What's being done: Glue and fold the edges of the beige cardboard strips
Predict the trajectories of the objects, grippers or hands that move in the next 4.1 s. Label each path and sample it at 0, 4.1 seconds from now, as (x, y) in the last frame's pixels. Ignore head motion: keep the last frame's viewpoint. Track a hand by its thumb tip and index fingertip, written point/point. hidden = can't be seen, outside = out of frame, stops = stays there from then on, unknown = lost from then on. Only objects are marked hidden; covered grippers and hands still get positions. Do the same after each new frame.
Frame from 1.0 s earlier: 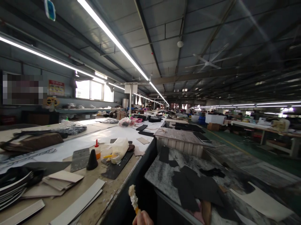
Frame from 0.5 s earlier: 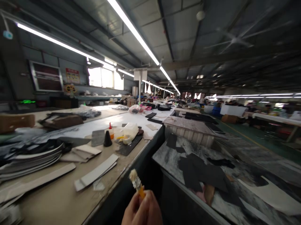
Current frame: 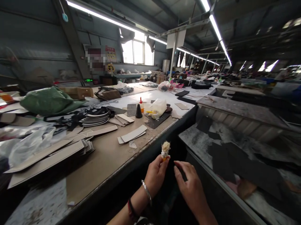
yellow-handled glue brush: (165, 156) (141, 160)
left hand: (168, 159)/(170, 161) (135, 147)/(150, 149)
right hand: (175, 168)/(173, 163) (144, 161)/(143, 156)

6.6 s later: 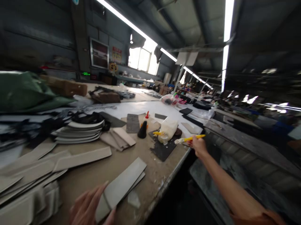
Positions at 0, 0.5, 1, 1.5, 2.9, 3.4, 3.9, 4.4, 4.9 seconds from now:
yellow-handled glue brush: hidden (148, 184) (146, 172) (148, 177) (120, 211) (147, 186) (135, 191) (131, 135) (131, 136)

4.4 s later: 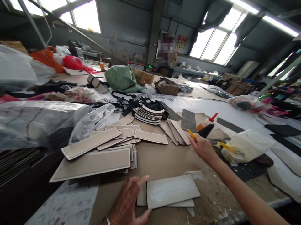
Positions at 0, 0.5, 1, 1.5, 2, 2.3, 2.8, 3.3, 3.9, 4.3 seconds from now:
yellow-handled glue brush: (193, 136) (189, 136) (206, 158) (195, 196) (191, 194) stops
beige stitched strip: (181, 131) (178, 129) (182, 146) (167, 195) (165, 193) (165, 193) (167, 194) stops
left hand: (140, 207)/(147, 179) (144, 206)/(147, 177) (144, 209)/(147, 178) (142, 210)/(146, 177) (142, 209)/(146, 177) (142, 209)/(146, 177) (143, 209)/(147, 188) (144, 208)/(149, 189) stops
right hand: (189, 137)/(190, 140) (183, 137)/(190, 144) (193, 164)/(197, 159) (190, 205)/(182, 185) (186, 199)/(179, 182) (185, 200)/(180, 183) (187, 198)/(180, 184) stops

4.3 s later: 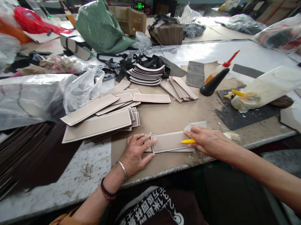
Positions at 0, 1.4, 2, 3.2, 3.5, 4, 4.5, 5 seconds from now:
yellow-handled glue brush: (193, 141) (207, 135) (205, 135) (221, 149) (217, 148) (218, 147) (214, 146) (212, 147)
beige stitched strip: (172, 142) (175, 142) (174, 142) (179, 140) (177, 141) stops
left hand: (152, 153)/(156, 140) (151, 152)/(157, 142) (151, 152)/(157, 142) (151, 152)/(156, 143) (151, 152)/(156, 143) (151, 152)/(157, 142) (152, 152)/(157, 142) (151, 154)/(151, 135)
right hand: (190, 142)/(185, 134) (202, 137)/(196, 127) (199, 142)/(192, 128) (197, 135)/(201, 137) (196, 136)/(199, 138) (195, 136)/(200, 139) (194, 137)/(200, 142) (193, 138)/(200, 142)

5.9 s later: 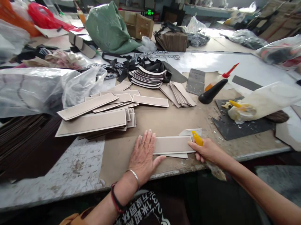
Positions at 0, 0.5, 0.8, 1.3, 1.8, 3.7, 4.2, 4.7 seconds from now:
yellow-handled glue brush: (206, 153) (216, 140) (215, 119) (211, 118) (192, 146) (249, 115) (244, 144) (193, 152)
beige stitched strip: (172, 145) (175, 140) (180, 124) (158, 118) stops
left hand: (167, 157)/(158, 135) (149, 156)/(143, 135) (148, 155)/(143, 135) (151, 158)/(149, 136) (152, 159)/(148, 135) (151, 155)/(150, 137) (152, 160)/(149, 137) (152, 161)/(148, 137)
right hand: (188, 144)/(193, 149) (195, 135)/(200, 140) (197, 122)/(204, 127) (206, 106)/(198, 118) (180, 141)/(184, 142) (249, 115)/(248, 116) (238, 136)/(239, 139) (187, 148)/(188, 146)

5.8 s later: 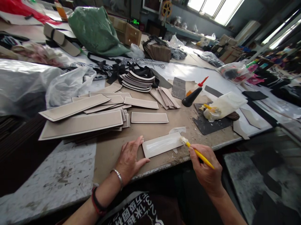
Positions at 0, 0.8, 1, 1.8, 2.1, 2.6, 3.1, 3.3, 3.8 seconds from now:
yellow-handled glue brush: (197, 153) (177, 150) (194, 144) (211, 107) (180, 99) (183, 99) (184, 145) (181, 148) (179, 148)
beige stitched strip: hidden hidden hidden (171, 95) (171, 95) (170, 96) (159, 148) stops
left hand: (147, 158)/(144, 136) (147, 159)/(143, 136) (146, 158)/(143, 136) (139, 154)/(140, 132) (138, 158)/(139, 132) (138, 157)/(141, 131) (143, 159)/(141, 131) (143, 159)/(141, 132) (142, 157)/(142, 136)
right hand: (191, 151)/(188, 148) (174, 149)/(171, 147) (190, 144)/(187, 143) (197, 106)/(192, 109) (175, 102)/(178, 104) (174, 103)/(178, 106) (179, 153)/(174, 142) (177, 154)/(171, 143) (178, 153)/(171, 144)

